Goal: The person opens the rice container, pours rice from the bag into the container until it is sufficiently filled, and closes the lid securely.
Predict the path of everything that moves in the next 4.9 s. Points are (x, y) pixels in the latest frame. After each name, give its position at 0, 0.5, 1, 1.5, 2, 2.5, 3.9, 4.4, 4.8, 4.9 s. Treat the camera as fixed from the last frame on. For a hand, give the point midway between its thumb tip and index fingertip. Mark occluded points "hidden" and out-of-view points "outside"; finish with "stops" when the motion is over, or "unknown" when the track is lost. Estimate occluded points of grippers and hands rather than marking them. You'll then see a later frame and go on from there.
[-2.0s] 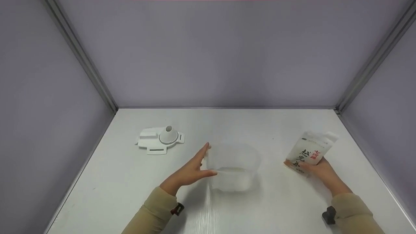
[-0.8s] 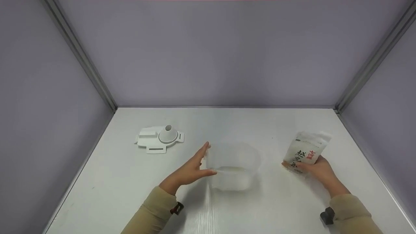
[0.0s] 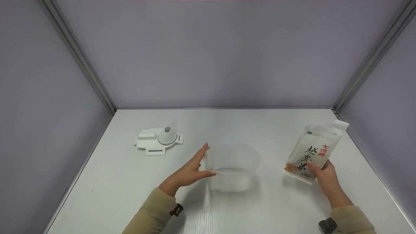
white printed rice bag: hidden (318, 157) (309, 157) (301, 156) (292, 157) (287, 158) (278, 157) (275, 156) stops

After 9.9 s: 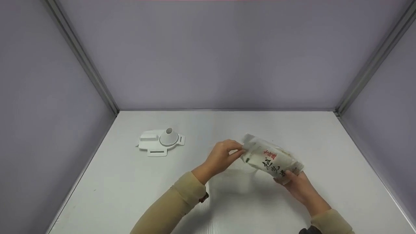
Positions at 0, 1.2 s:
left hand: (245, 151) (235, 148)

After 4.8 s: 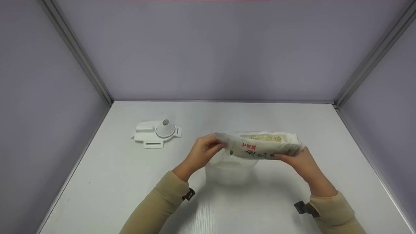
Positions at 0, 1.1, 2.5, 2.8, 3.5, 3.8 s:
white printed rice bag: (260, 145) (268, 145) stops
left hand: (226, 144) (232, 143) (236, 145) stops
right hand: (274, 148) (282, 149) stops

